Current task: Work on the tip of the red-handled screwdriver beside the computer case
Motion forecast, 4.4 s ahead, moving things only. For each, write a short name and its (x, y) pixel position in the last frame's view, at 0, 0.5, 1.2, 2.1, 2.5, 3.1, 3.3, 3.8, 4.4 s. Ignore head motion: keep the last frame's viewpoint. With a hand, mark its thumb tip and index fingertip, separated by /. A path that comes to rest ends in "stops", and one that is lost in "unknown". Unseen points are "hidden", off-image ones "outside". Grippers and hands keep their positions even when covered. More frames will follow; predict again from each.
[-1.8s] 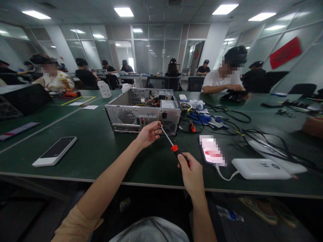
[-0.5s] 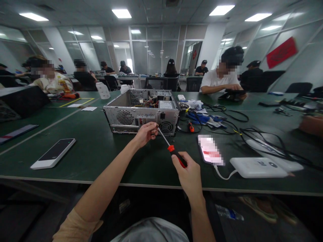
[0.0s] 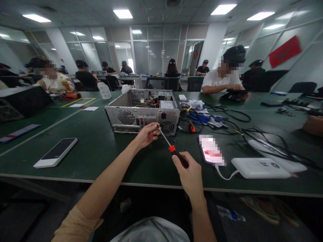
red and black screwdriver: (173, 150) (174, 150) (175, 150) (162, 154) (160, 152) stops
left hand: (158, 126)/(158, 125) (158, 127)/(158, 125) (159, 127)/(159, 127) (163, 140)/(162, 136) (161, 140)/(160, 138) (161, 140)/(160, 139) (161, 140)/(159, 138) stops
right hand: (174, 156)/(175, 158) (177, 153)/(176, 163) (177, 154)/(177, 157) (158, 162)/(161, 154) (156, 160)/(160, 152) (155, 159)/(158, 153) stops

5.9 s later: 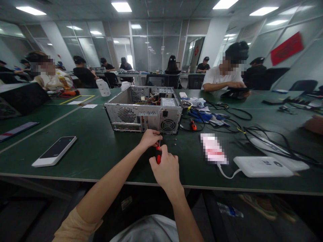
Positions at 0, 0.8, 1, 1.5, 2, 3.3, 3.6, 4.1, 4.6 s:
red and black screwdriver: (159, 149) (161, 150) (170, 151) (173, 150) stops
left hand: (162, 138)/(160, 134) (164, 138)/(162, 134) (172, 140)/(169, 134) (175, 142)/(171, 134) (176, 141)/(171, 135) (176, 143)/(173, 140) (176, 145)/(172, 139) (176, 144)/(174, 139) (179, 150)/(174, 144)
right hand: (156, 157)/(158, 153) (158, 158)/(160, 153) (166, 159)/(168, 154) (172, 159)/(173, 155) (174, 161)/(173, 154) (174, 160)/(177, 156) (176, 157)/(175, 155) (174, 158)/(174, 156) (170, 165)/(177, 156)

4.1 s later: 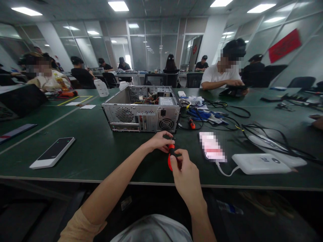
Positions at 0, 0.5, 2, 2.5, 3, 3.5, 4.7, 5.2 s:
left hand: (175, 143)/(173, 138) (178, 148)/(173, 143) (177, 152)/(178, 145) (180, 150)/(179, 146) (176, 153)/(176, 145) (176, 151)/(176, 145) (181, 147)/(176, 145) (178, 150)/(176, 145)
right hand: (173, 157)/(173, 155) (169, 164)/(175, 155) (172, 159)/(178, 159) (175, 157)/(178, 163) (168, 164)/(178, 158) (179, 155)/(177, 164) (172, 160)/(177, 160) (174, 161)/(178, 163)

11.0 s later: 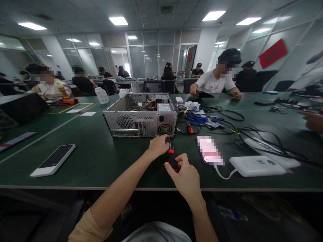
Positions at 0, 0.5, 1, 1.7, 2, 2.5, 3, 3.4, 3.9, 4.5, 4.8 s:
left hand: (166, 142)/(168, 136) (167, 143)/(169, 137) (168, 143)/(169, 137) (168, 143)/(169, 137) (168, 143)/(172, 140) (170, 145)/(174, 142) stops
right hand: (168, 162)/(175, 162) (168, 163)/(175, 161) (171, 160)/(175, 160) (167, 163)/(175, 162) (169, 165)/(175, 163) (175, 166)/(170, 160) (175, 157)/(175, 152) (172, 162)/(175, 153) (174, 158)/(177, 151) (174, 164)/(171, 158) (174, 157)/(175, 150)

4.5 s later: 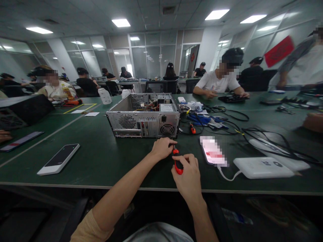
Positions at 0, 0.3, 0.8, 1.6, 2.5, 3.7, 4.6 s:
left hand: (172, 145)/(177, 143) (173, 145)/(176, 143) (173, 145)/(176, 143) (170, 142)/(173, 141) (176, 147)/(174, 149) (176, 147)/(175, 148) (179, 147)/(175, 147)
right hand: (176, 165)/(174, 159) (177, 158)/(178, 151) (175, 162)/(176, 153) (175, 162)/(180, 150) (174, 160)/(177, 154) (172, 163)/(177, 154) (176, 166)/(183, 159)

